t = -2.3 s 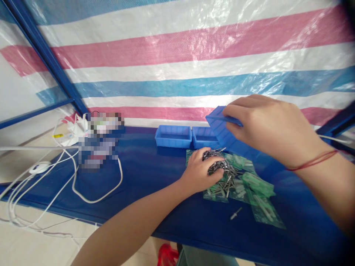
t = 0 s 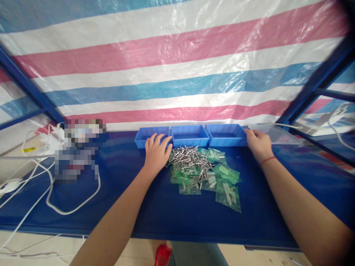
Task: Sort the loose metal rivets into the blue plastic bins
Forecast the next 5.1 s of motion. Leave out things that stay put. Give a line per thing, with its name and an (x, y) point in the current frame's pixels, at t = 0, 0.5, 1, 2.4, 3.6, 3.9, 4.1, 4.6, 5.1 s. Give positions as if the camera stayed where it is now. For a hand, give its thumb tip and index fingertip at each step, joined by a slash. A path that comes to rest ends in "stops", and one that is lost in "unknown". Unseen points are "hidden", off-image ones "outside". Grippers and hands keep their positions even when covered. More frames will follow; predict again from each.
pile of metal rivets: (190, 162) (190, 162) (190, 162) (187, 163) (189, 161) (189, 161) (188, 160) (189, 159) (187, 155)
left hand: (171, 145)/(172, 138) (172, 146)/(174, 138) (172, 147)/(174, 138) (188, 156)/(188, 149) (189, 160)/(192, 155) (187, 156)/(191, 152) (183, 154)/(190, 150) (194, 163)/(193, 153) (196, 180)/(191, 154)

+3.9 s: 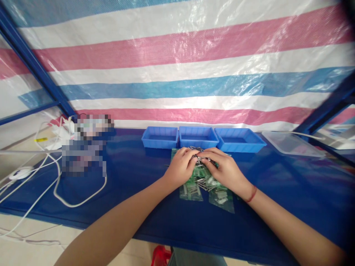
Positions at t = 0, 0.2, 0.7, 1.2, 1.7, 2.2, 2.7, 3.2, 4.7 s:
pile of metal rivets: (200, 164) (199, 163) (200, 162) (198, 158) (200, 156) (200, 156) (201, 159) stops
small green parts bag: hidden hidden hidden hidden hidden hidden (214, 167) (212, 156) (204, 157)
left hand: (196, 158)/(201, 154) (192, 156)/(200, 152) (204, 166)/(203, 155) (206, 184)/(200, 156) (205, 176)/(203, 156) (203, 176)/(198, 154) (199, 173)/(200, 161) (201, 165)/(200, 159) (196, 157)/(195, 162)
right hand: (205, 160)/(196, 156) (210, 157)/(198, 154) (208, 158)/(198, 154) (203, 174)/(198, 157) (207, 162)/(199, 157) (213, 193)/(201, 156) (206, 173)/(201, 154) (220, 170)/(218, 165) (215, 153)/(216, 163)

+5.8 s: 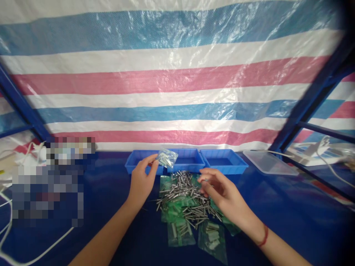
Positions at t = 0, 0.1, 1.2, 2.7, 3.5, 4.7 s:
small green parts bag: (168, 158) (157, 156) (147, 163) stops
small green parts bag: hidden hidden hidden (180, 178) (183, 174) (135, 159)
left hand: (157, 163)/(158, 157) (149, 159)/(150, 154) (156, 173)/(159, 176) (176, 175)/(175, 181) (173, 172)/(176, 174) (135, 160)/(135, 160)
right hand: (203, 183)/(200, 174) (201, 185)/(197, 177) (153, 210)/(152, 215) (191, 186)/(189, 192) (197, 173)/(191, 182) (179, 232)/(165, 214)

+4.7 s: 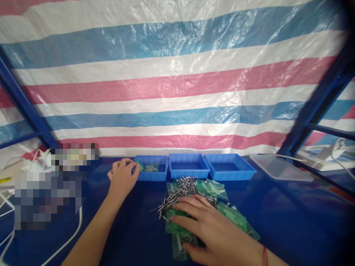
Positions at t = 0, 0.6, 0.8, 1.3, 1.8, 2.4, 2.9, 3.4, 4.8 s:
small green parts bag: hidden (181, 203) (181, 201) (183, 185) (187, 181) (154, 159) (154, 168) (151, 170) (151, 170)
small green parts bag: hidden hidden hidden (184, 212) (184, 212) (184, 212) (178, 214) (190, 204) (188, 185)
left hand: (138, 166)/(139, 166) (188, 204)/(189, 197) (188, 205)/(189, 199) (175, 178)/(176, 183) (176, 180)/(178, 181) (149, 162)/(147, 155) (152, 169)/(153, 166) (185, 195)/(186, 199) (177, 184)/(180, 184)
right hand: (185, 245)/(170, 224) (186, 212)/(182, 216) (194, 204)/(188, 203) (197, 187)/(197, 199) (203, 179)/(198, 184) (191, 207)/(186, 197) (186, 218)/(182, 216) (196, 195)/(192, 195) (202, 182)/(196, 184)

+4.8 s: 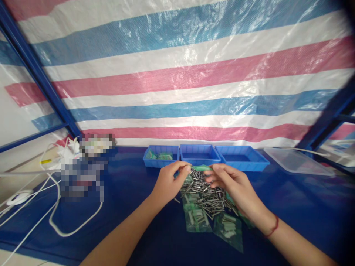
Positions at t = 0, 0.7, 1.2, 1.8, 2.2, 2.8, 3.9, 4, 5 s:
small green parts bag: (200, 168) (165, 153) (164, 156) (164, 156) (164, 156) (164, 156) (164, 156) (164, 156) hidden
small green parts bag: (197, 219) (197, 219) (197, 219) (195, 217) (196, 197) (200, 178) (200, 177) (201, 176) (165, 155)
left hand: (189, 168)/(192, 169) (161, 154)/(161, 152) (187, 171)/(188, 171) (194, 180)/(195, 183) (199, 183)/(198, 184) (195, 175)/(194, 175) (191, 171)/(193, 173) (192, 173)/(194, 175) (162, 156)/(159, 149)
right hand: (213, 167)/(207, 170) (210, 172)/(207, 169) (196, 209)/(192, 204) (198, 221)/(194, 209) (198, 195)/(199, 194) (207, 175)/(205, 177) (209, 176)/(210, 178) (209, 177)/(211, 179) (195, 210)/(190, 199)

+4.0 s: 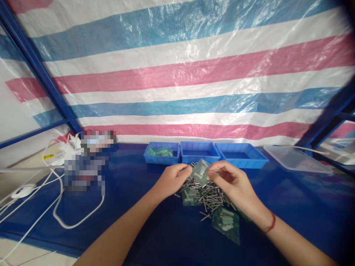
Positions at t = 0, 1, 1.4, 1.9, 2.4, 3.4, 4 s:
small green parts bag: (200, 172) (165, 152) stops
small green parts bag: (191, 197) (191, 197) (189, 195) (193, 189) (199, 177) (198, 167) (186, 157)
left hand: (192, 169)/(193, 171) (162, 152)/(159, 145) (187, 170)/(188, 172) (192, 169)/(194, 179) (196, 175)/(191, 183) (190, 164)/(191, 169) (178, 157)/(179, 150)
right hand: (209, 173)/(210, 175) (194, 205)/(189, 194) (194, 201)/(193, 202) (200, 186)/(199, 189) (206, 175)/(205, 175) (208, 169)/(205, 172) (208, 173)/(205, 165)

